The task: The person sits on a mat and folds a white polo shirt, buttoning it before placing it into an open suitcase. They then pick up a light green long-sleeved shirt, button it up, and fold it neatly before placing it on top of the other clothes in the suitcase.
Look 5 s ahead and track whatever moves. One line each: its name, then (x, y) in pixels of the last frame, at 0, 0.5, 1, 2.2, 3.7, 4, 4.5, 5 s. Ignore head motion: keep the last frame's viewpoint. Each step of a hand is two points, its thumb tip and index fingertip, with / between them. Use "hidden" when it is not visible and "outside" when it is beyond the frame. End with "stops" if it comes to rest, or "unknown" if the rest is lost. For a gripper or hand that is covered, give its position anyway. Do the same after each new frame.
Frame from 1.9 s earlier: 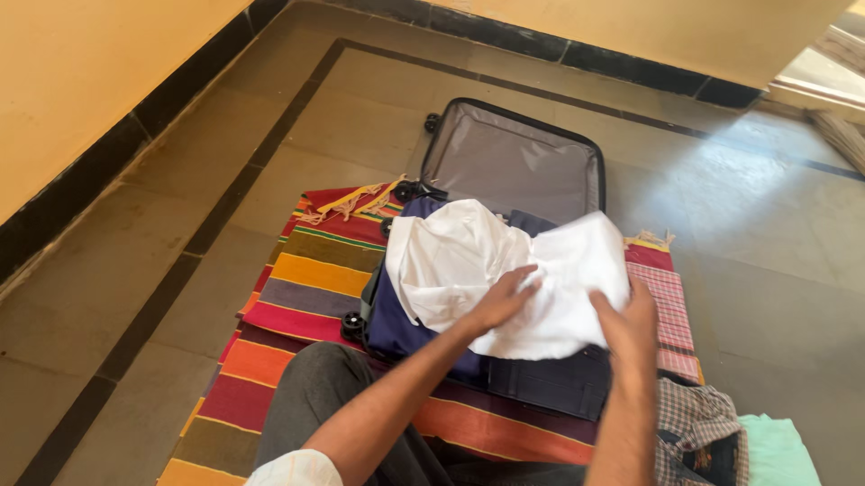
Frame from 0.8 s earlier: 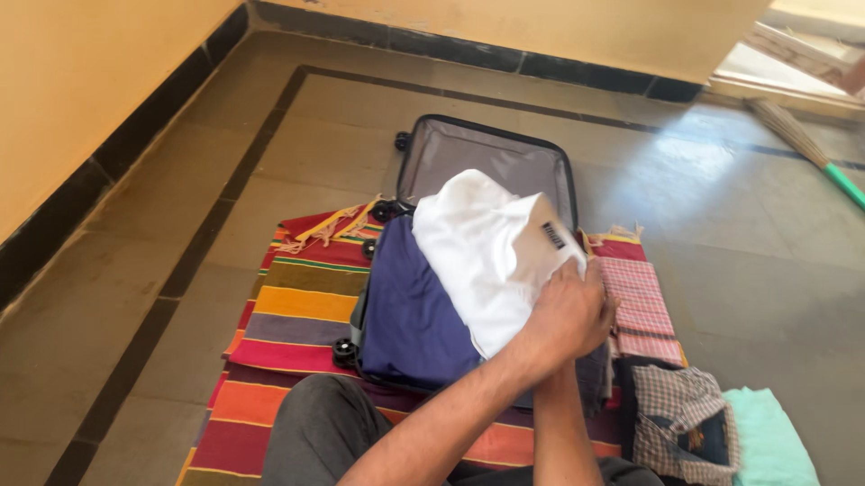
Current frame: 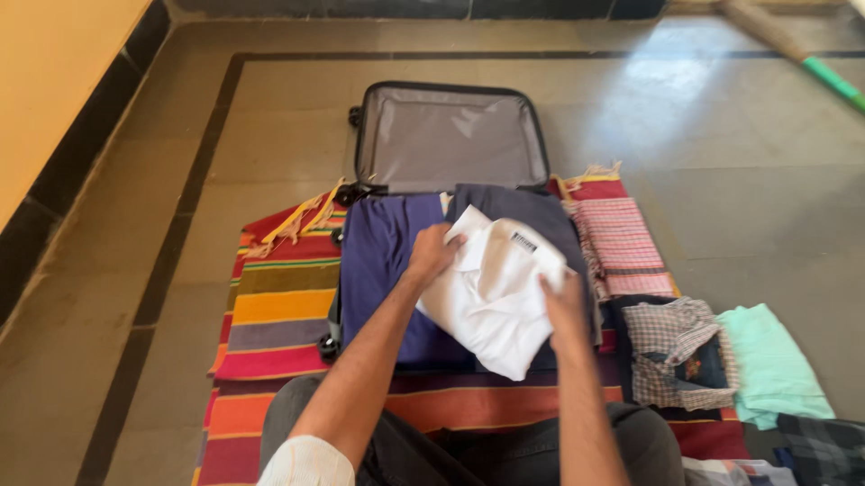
left hand: (464, 238)/(454, 236) (449, 239)/(437, 233) (505, 295)/(490, 264) (481, 285)/(482, 275) (503, 275)/(503, 279) stops
right hand: (544, 279)/(554, 268) (518, 286)/(545, 255) (549, 310)/(567, 300) (517, 301)/(531, 289) (511, 281)/(538, 279) (515, 283)/(541, 281) (504, 280)/(523, 278) (506, 281)/(523, 283)

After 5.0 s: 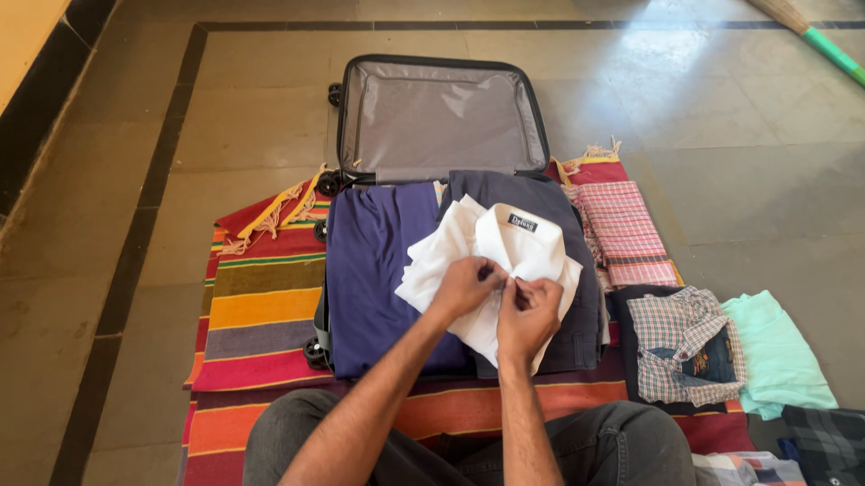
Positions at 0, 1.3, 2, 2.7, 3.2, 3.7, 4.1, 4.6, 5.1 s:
right hand: (509, 278)/(528, 280) (561, 268)/(568, 279) (529, 283)/(528, 302) (525, 284)/(531, 279) (520, 281)/(526, 280) (512, 276)/(514, 272) stops

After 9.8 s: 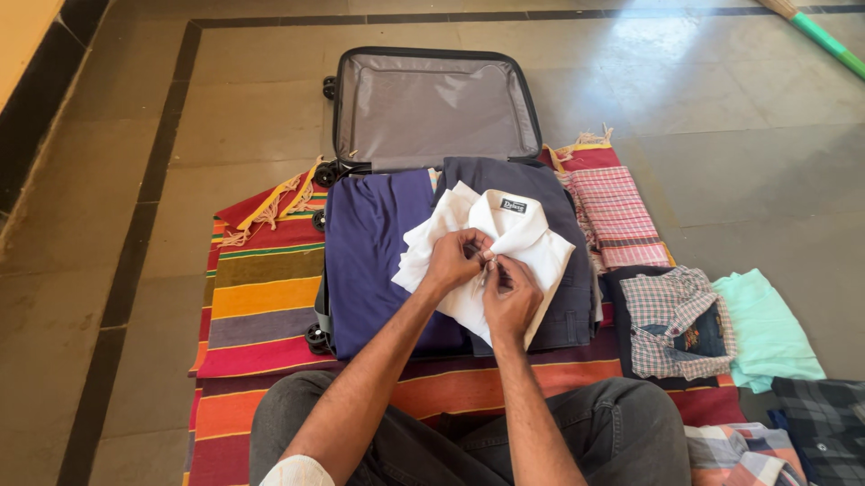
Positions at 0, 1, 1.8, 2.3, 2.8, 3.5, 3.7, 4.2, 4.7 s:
white collared shirt: (484, 261) (488, 260) (487, 265) (485, 265) (486, 266) (490, 272) (489, 272) (519, 278) (681, 180)
left hand: (492, 254)/(489, 250) (492, 256)/(492, 249) (484, 257)/(469, 222) (494, 259)/(496, 220) (482, 256)/(481, 215) (430, 236)/(405, 235) (431, 242)/(418, 251) (452, 259)/(457, 264) (603, 154)/(606, 123)
right hand: (493, 263)/(497, 255) (502, 260)/(505, 259) (511, 246)/(524, 215) (539, 240)/(546, 233) (500, 257)/(532, 220) (519, 287)/(542, 285) (534, 280)/(530, 273) (549, 284)/(543, 264) (688, 218)/(699, 196)

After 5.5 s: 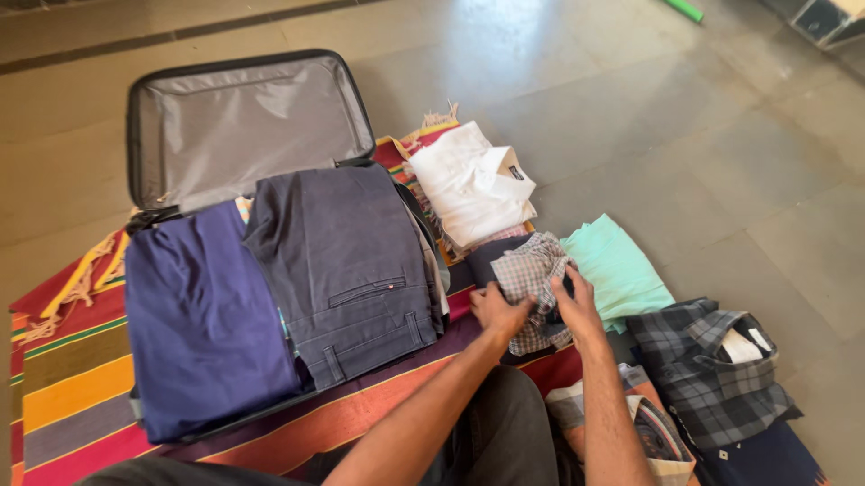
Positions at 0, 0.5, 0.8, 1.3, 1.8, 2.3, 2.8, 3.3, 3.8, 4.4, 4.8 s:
small-check brown and white shirt: (535, 283) (571, 292) (558, 278) (494, 203) stops
light green long-sleeved shirt: (616, 270) (616, 270) (616, 270) (616, 270) (616, 270) (636, 253) (637, 197) (316, 216) (260, 270) (326, 262) (302, 271)
left hand: (532, 297)/(494, 285) (538, 280)/(526, 265) (519, 261)/(509, 252) (516, 288)/(489, 289) (498, 287)/(477, 280) (539, 314)/(525, 290) (449, 287)/(394, 249) (99, 320)/(130, 283) (219, 275)/(194, 249) (162, 326)/(117, 320) (145, 341)/(87, 341)
right hand: (560, 277)/(569, 266) (646, 298)/(613, 285) (579, 283)/(585, 262) (564, 221)/(580, 212) (583, 286)/(606, 264) (691, 248)/(708, 223) (803, 160)/(792, 100) (465, 142)/(456, 124) (337, 272)/(325, 244) (510, 195)/(540, 170) (371, 269)/(366, 237)

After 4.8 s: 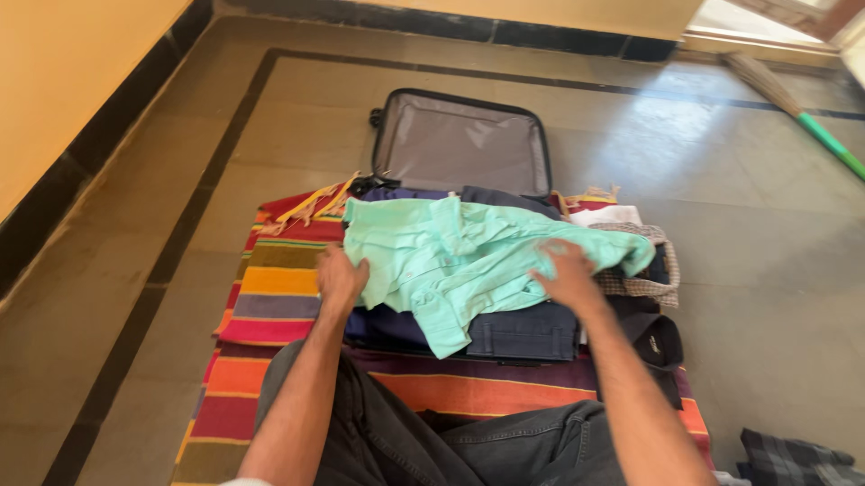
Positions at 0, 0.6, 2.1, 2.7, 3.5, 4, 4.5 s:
light green long-sleeved shirt: (473, 259) (481, 259) (612, 206) (471, 301) (476, 312) (497, 273) (482, 258)
left hand: (366, 260)/(335, 244) (545, 317)/(556, 296) (414, 213)/(423, 189) (387, 262)/(383, 228) (399, 222)/(387, 202) (377, 146)/(376, 137) (416, 313)/(417, 299)
right hand: (538, 272)/(545, 247) (610, 216)/(623, 211) (491, 57)/(488, 13) (571, 237)/(597, 229) (647, 272)/(646, 265) (635, 200)/(645, 195) (483, 343)/(484, 337)

